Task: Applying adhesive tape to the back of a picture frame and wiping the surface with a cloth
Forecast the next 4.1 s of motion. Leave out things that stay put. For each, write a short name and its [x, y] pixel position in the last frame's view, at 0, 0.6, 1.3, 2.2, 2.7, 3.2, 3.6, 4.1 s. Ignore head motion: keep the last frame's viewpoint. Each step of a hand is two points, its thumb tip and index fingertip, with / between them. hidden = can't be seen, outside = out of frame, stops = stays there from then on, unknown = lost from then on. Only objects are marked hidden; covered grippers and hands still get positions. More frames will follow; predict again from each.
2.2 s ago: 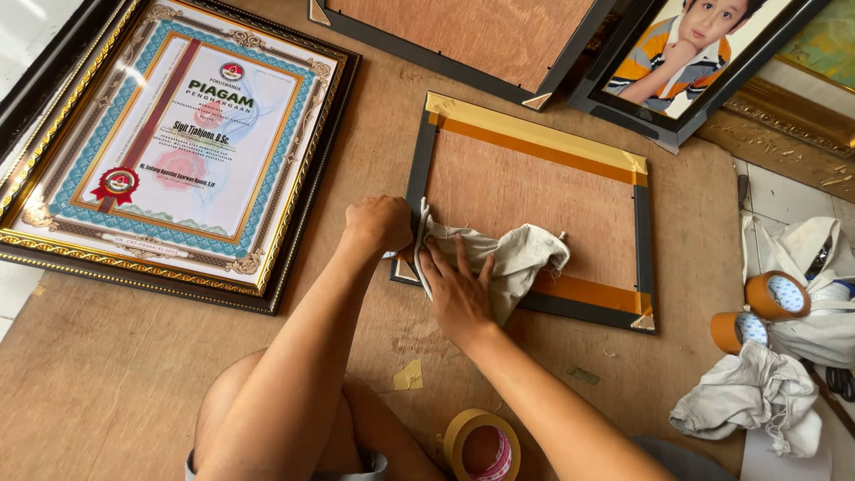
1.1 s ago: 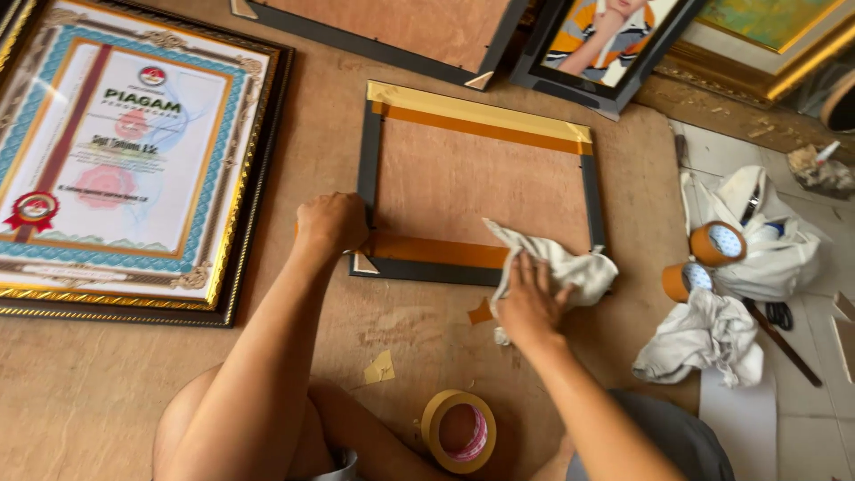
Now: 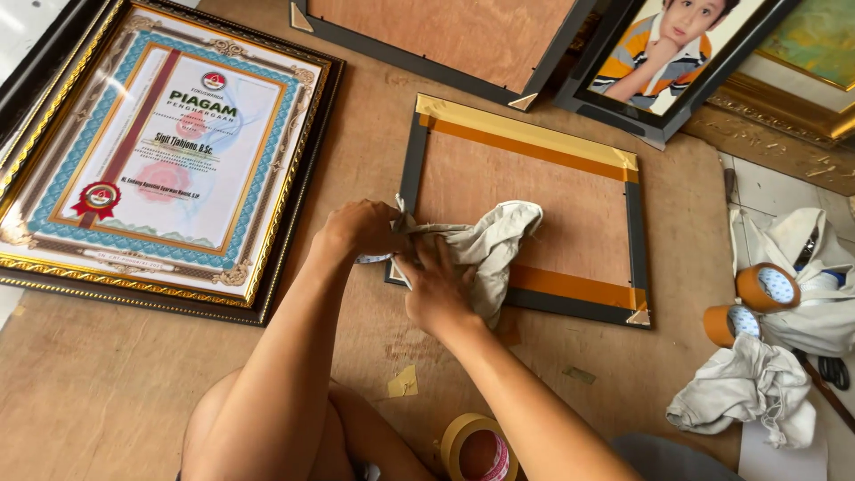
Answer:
off-white wiping cloth: [486, 249] [489, 249] [541, 262] stops
brown packing tape roll: [373, 251] [381, 254] [404, 241] [404, 241] [404, 241] [405, 241] [395, 239] [391, 240]
small metal cutter blade: [580, 375] [580, 375] [578, 367] [573, 364] [560, 348] [434, 236] [423, 235] hidden
left hand: [405, 244]/[402, 227] [410, 246]/[409, 233] [519, 382]/[546, 353] [429, 220]/[432, 186] [492, 290]/[505, 266] [430, 228]/[413, 206] [409, 221]/[412, 216] [406, 217]/[411, 221]
right hand: [423, 290]/[394, 258] [445, 300]/[417, 260] [584, 377]/[587, 355] [581, 378]/[584, 362] [555, 351]/[562, 353] [443, 231]/[442, 243] [418, 242]/[424, 246] [409, 242]/[418, 246]

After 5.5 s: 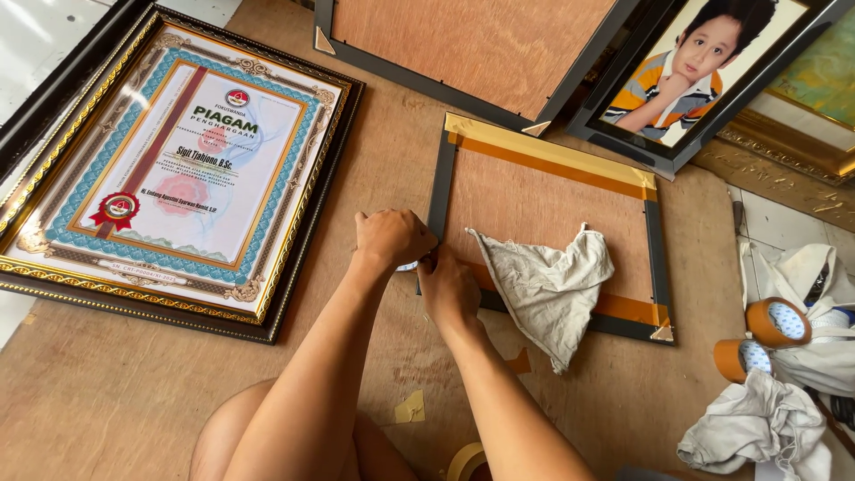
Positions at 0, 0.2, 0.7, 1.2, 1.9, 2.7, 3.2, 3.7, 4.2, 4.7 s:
off-white wiping cloth: [550, 287] [550, 287] [550, 287] [550, 287] [569, 280] [543, 286] [528, 349] [512, 453] [501, 458] [501, 458]
brown packing tape roll: [403, 261] [404, 261] [406, 261] [403, 262] [503, 264] [483, 359] [491, 379] [500, 401] [509, 426] [509, 426]
beige tape roll with pink core: [468, 464] [468, 464] [468, 464] [468, 464] [468, 464] [468, 464] [470, 340] [570, 407] [524, 402] [554, 348]
small metal cutter blade: hidden hidden hidden [431, 276] hidden hidden hidden hidden [548, 446] [548, 446]
left hand: [418, 237]/[414, 243] [420, 239]/[416, 246] [422, 235]/[419, 246] [429, 249]/[428, 241] [500, 267]/[513, 237] [508, 422]/[504, 385] [458, 330]/[427, 319] [563, 396]/[527, 368] [526, 398]/[495, 373] [507, 316]/[500, 289]
right hand: [425, 262]/[433, 268] [425, 261]/[431, 267] [422, 261]/[429, 265] [433, 285]/[432, 294] [509, 291]/[510, 293] [569, 281]/[568, 288] [548, 322]/[550, 332] [542, 438]/[540, 395] [546, 394]/[541, 374] [575, 340]/[573, 331]

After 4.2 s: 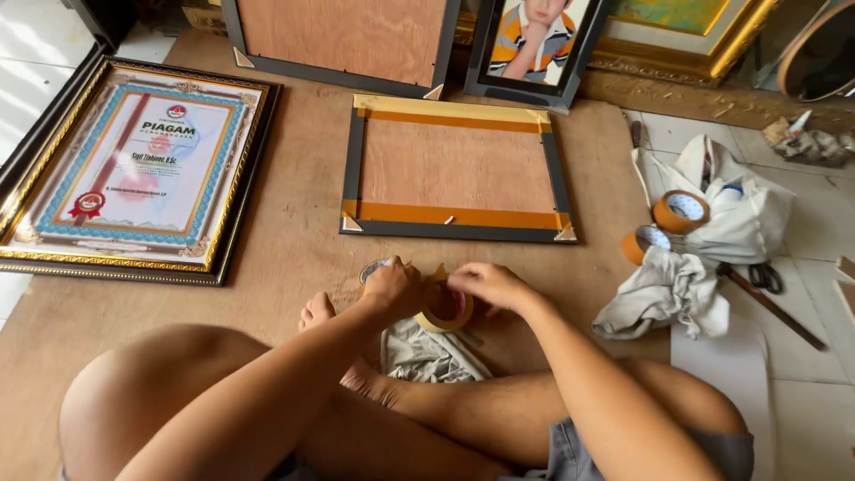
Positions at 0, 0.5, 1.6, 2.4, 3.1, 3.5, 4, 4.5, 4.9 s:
beige tape roll with pink core: [444, 303] [460, 254] [399, 223] [436, 221] [439, 234] [426, 235] [389, 221] [408, 225] [417, 221]
left hand: [437, 293]/[414, 284] [416, 235]/[408, 216] [392, 240]/[398, 230] [442, 250]/[432, 222] [435, 261]/[434, 233] [423, 260]/[414, 235] [390, 240]/[402, 197] [414, 239]/[421, 229] [418, 229]/[428, 216]
right hand: [443, 280]/[451, 275] [467, 237]/[468, 233] [461, 238]/[465, 221] [444, 208]/[442, 192] [457, 236]/[461, 214] [469, 222]/[473, 216] [585, 202]/[596, 200] [582, 230]/[588, 222] [586, 228]/[593, 219]

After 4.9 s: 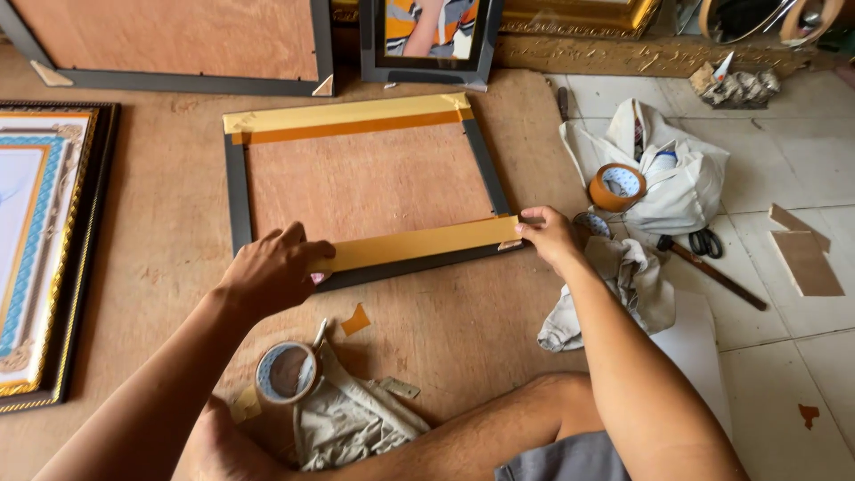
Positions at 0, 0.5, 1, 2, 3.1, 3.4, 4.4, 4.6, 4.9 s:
beige tape roll with pink core: [313, 265] [317, 272] [317, 274] [318, 273] [312, 272] [300, 276] [267, 287] stops
left hand: [310, 280]/[322, 259] [316, 291]/[317, 280] stops
right hand: [517, 226]/[524, 212] [520, 236]/[531, 215] [519, 235]/[532, 215] [517, 238]/[528, 227] [514, 233]/[518, 235] [516, 233]/[518, 237] [510, 235]/[528, 221] [417, 286]/[425, 231] [421, 320]/[423, 269]

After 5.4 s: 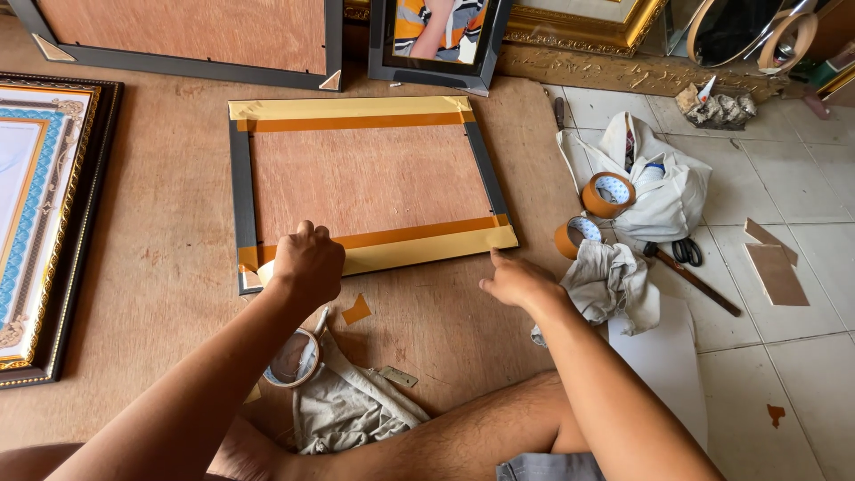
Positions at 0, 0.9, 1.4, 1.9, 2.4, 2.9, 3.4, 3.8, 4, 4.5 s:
beige tape roll with pink core: [271, 273] [270, 272] [305, 265] [134, 306] [143, 294] [170, 317] [186, 315] stops
left hand: [323, 273]/[321, 265] [321, 272]/[320, 265] [309, 285]/[332, 230] [202, 272]/[175, 251] [194, 285]/[170, 258] [224, 309]/[206, 288] [226, 308]/[214, 273] [230, 302]/[217, 270] [230, 302]/[219, 274] [228, 306]/[218, 281]
right hand: [483, 278]/[496, 248] [488, 282]/[475, 248] [438, 297]/[435, 256] [436, 274]/[438, 248] [423, 287]/[430, 251] [436, 290]/[466, 241] [436, 290]/[464, 241] [417, 292]/[430, 243] [333, 319]/[305, 283] [336, 303]/[306, 304]

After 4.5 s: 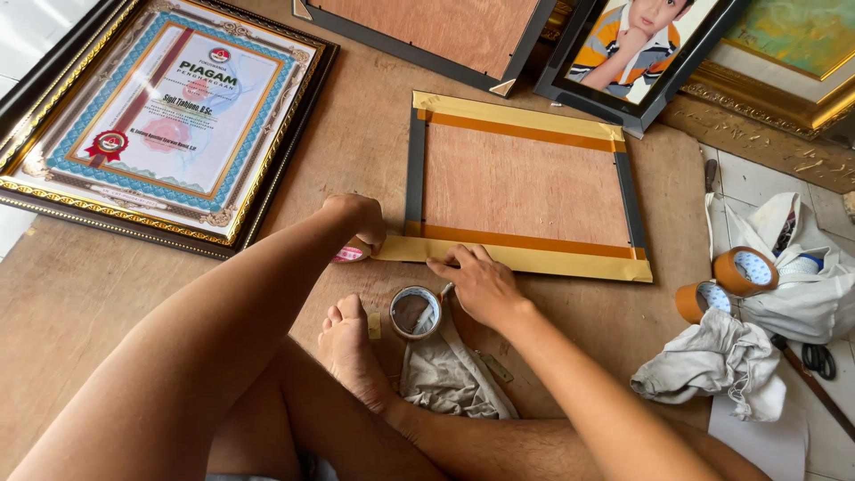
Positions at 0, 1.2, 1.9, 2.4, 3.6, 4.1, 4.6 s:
beige tape roll with pink core: [351, 249] [349, 247] [327, 230] [347, 242] [364, 247] [370, 247] [357, 242]
small metal cutter blade: [497, 367] [497, 367] [497, 367] [490, 363] [401, 231] [405, 245] hidden
left hand: [374, 253]/[367, 230] [372, 248]/[366, 230] [394, 239]/[385, 200] [445, 353]/[467, 337] [388, 221]/[414, 228] [384, 230]/[392, 228] [389, 257]/[388, 227]
right hand: [465, 283]/[437, 275] [439, 266]/[407, 258] [477, 292]/[469, 280] [491, 374]/[496, 354] [401, 240]/[409, 243] [402, 254]/[410, 255] [435, 264]/[441, 271]

